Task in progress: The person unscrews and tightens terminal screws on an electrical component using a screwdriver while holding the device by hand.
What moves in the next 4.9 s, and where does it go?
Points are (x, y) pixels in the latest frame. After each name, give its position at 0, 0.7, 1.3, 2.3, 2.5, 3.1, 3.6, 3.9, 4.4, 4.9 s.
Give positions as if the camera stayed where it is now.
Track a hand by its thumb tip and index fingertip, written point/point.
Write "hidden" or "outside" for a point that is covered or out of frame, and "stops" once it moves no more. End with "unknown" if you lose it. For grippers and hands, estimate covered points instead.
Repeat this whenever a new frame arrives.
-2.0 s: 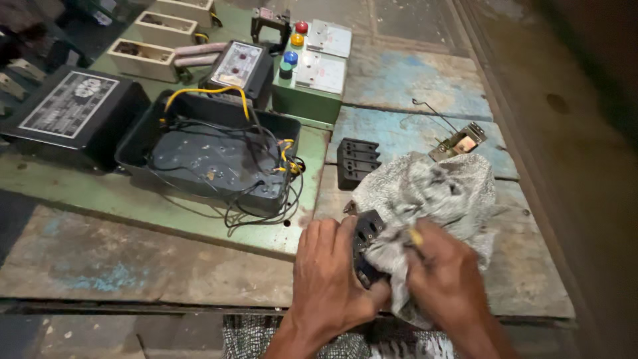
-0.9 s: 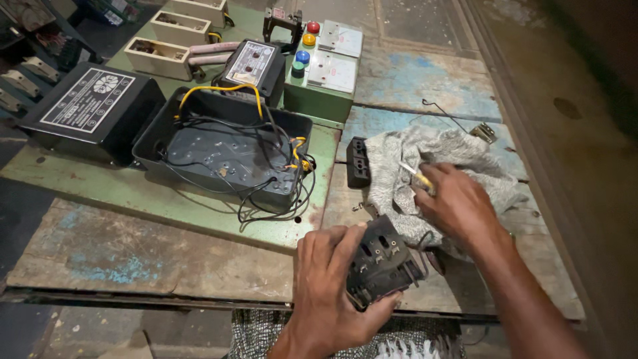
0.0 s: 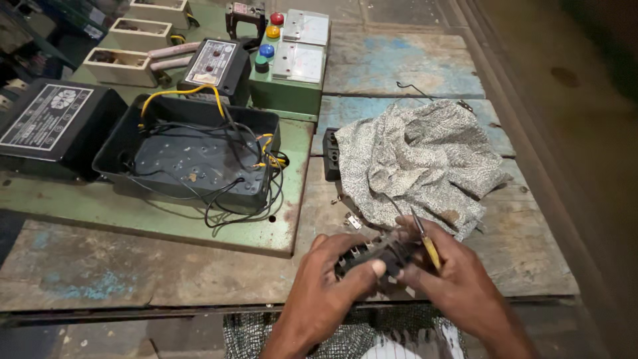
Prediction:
black electrical contactor block: (377, 257) (350, 240) (341, 240) (343, 245) (342, 246) (345, 235) (345, 238) stops
green-handled screwdriver with yellow shaft: (434, 255) (404, 243) (430, 272) (448, 255) (451, 254) (483, 221) (471, 198) (446, 201) (404, 199) (390, 211)
left hand: (378, 266)/(371, 243) (347, 270)/(338, 214) (335, 250)/(326, 213) (331, 254)/(324, 218) (325, 248)/(316, 215) (336, 253)/(329, 214) (333, 249)/(326, 205) (342, 274)/(332, 206) (338, 272)/(332, 210) (339, 273)/(328, 204)
right hand: (399, 270)/(395, 226) (376, 244)/(374, 242) (440, 239)/(412, 236) (460, 285)/(464, 257) (479, 285)/(475, 259) (574, 155)/(545, 167) (623, 145)/(541, 162) (582, 140)/(511, 164) (520, 122)/(456, 154) (512, 124)/(443, 177)

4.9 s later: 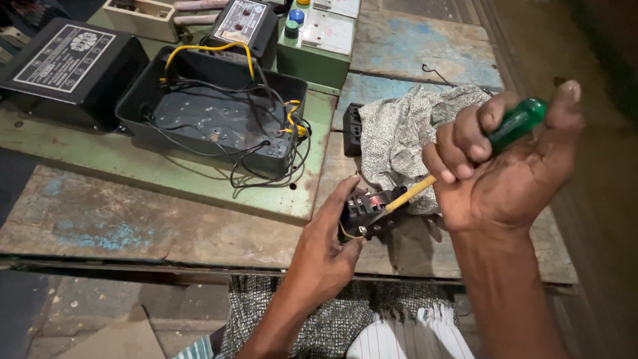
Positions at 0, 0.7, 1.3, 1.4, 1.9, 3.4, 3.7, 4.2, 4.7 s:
black electrical contactor block: (370, 211) (371, 213) (378, 224) (381, 226) (386, 232) (374, 210) (373, 214) (379, 218) (379, 219)
green-handled screwdriver with yellow shaft: (431, 181) (429, 188) (467, 204) (475, 212) (488, 227) (435, 180) (428, 180) (409, 195) (415, 207)
left hand: (361, 242)/(357, 173) (358, 242)/(356, 188) (353, 250)/(366, 216) (354, 259)/(367, 223) (369, 272)/(376, 257) (355, 227)/(351, 184) (357, 229)/(358, 183) (347, 235)/(358, 191) (352, 237)/(359, 193)
right hand: (580, 99)/(493, 150) (577, 110)/(494, 166) (637, 157)/(549, 192) outside/(561, 196) outside/(566, 220) (599, 95)/(512, 158) (578, 85)/(501, 154) (521, 89)/(455, 167) (565, 124)/(461, 183)

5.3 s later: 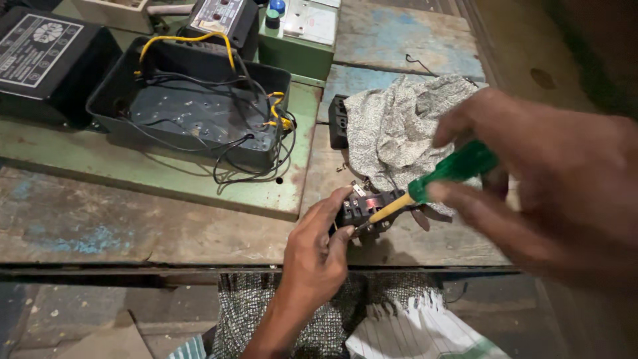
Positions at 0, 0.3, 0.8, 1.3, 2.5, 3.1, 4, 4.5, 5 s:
black electrical contactor block: (370, 211) (371, 211) (370, 210) (372, 211) (363, 213) (355, 198) (365, 194) stops
green-handled screwdriver with yellow shaft: (410, 198) (409, 207) (410, 214) (419, 217) (471, 215) (433, 187) stops
left hand: (344, 230)/(346, 187) (343, 233)/(347, 185) (348, 233)/(348, 183) (345, 234)/(346, 185) (344, 234)/(346, 199) (344, 227)/(334, 199) (347, 230)/(340, 199) (353, 231)/(343, 204) (354, 233)/(343, 207)
right hand: (428, 189)/(439, 148) (421, 211)/(427, 161) (436, 236)/(439, 176) (439, 243)/(441, 179) (518, 229)/(525, 199) (451, 204)/(460, 193) (367, 224)/(375, 211) (371, 220)/(375, 216) (374, 226)/(377, 215)

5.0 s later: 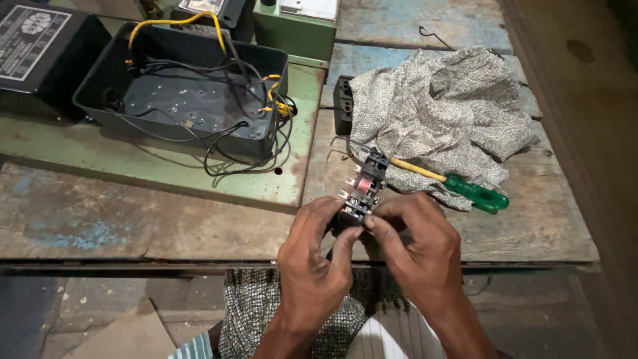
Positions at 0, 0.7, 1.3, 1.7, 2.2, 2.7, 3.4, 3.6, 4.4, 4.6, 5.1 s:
right hand: (375, 221)/(379, 210) (374, 217)/(377, 209) (373, 217)/(379, 206) (372, 218)/(379, 207) (372, 218)/(375, 210) (384, 216)/(388, 210) (381, 226)/(385, 208) (382, 222)/(384, 206) (374, 227)/(371, 218) (372, 225)/(371, 217) (374, 220)/(365, 215)

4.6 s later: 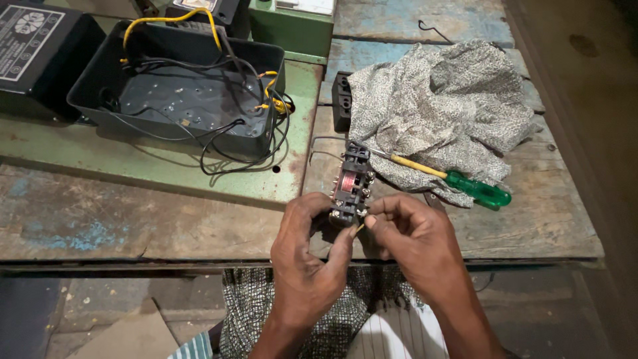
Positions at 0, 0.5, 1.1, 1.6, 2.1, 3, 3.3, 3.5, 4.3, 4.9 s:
black electrical contactor block: (352, 186) (352, 188) (331, 188) (328, 185) (334, 184) (334, 185) (334, 185) (335, 185) (335, 190) (333, 195)
green-handled screwdriver with yellow shaft: (445, 177) (445, 177) (445, 177) (445, 177) (445, 177) (445, 177) (445, 177) (445, 177) (446, 177) (500, 127)
left hand: (348, 231)/(331, 204) (350, 232)/(335, 203) (336, 227)/(313, 200) (331, 223)/(307, 196) (335, 223)/(314, 184) (333, 224)/(315, 186) (334, 225)/(316, 195) (334, 225)/(318, 197) (333, 228)/(317, 198) (338, 230)/(315, 203)
right hand: (369, 223)/(368, 214) (371, 218)/(362, 213) (395, 195)/(387, 185) (358, 188)/(364, 171) (354, 213)/(349, 202) (357, 230)/(354, 223) (348, 242)/(343, 234) (343, 248)/(342, 232) (469, 202)/(473, 177) (570, 100)/(563, 99)

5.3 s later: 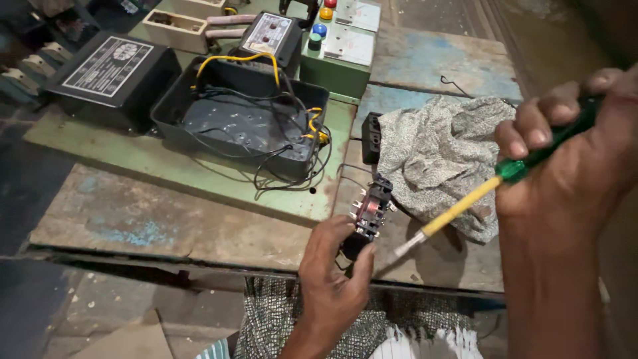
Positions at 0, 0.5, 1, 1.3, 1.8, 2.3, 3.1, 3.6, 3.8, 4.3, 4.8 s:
black electrical contactor block: (369, 215) (368, 214) (371, 215) (369, 217) (362, 214) (362, 216) (379, 215) (379, 213) (379, 211) (381, 212) (387, 214)
green-handled screwdriver with yellow shaft: (493, 182) (472, 176) (478, 186) (423, 192) (366, 193) (443, 189) (521, 244) (521, 249) (520, 238) (523, 222) (561, 254)
left hand: (369, 247)/(353, 228) (371, 246)/(354, 226) (374, 246)/(360, 228) (373, 251)/(356, 228) (365, 249)/(348, 229) (367, 246)/(348, 227) (387, 250)/(369, 228) (389, 251)/(370, 225) (390, 250)/(371, 226) (391, 247)/(373, 224) (395, 252)/(378, 231)
right hand: (630, 93)/(586, 111) (624, 101)/(581, 122) (635, 127)/(572, 158) (555, 122)/(538, 135) (389, 154)/(393, 75) (512, 154)/(541, 105) (583, 202)/(576, 191) (585, 216)/(587, 209) (590, 214)/(592, 209) (583, 195)/(591, 192) outside/(635, 246)

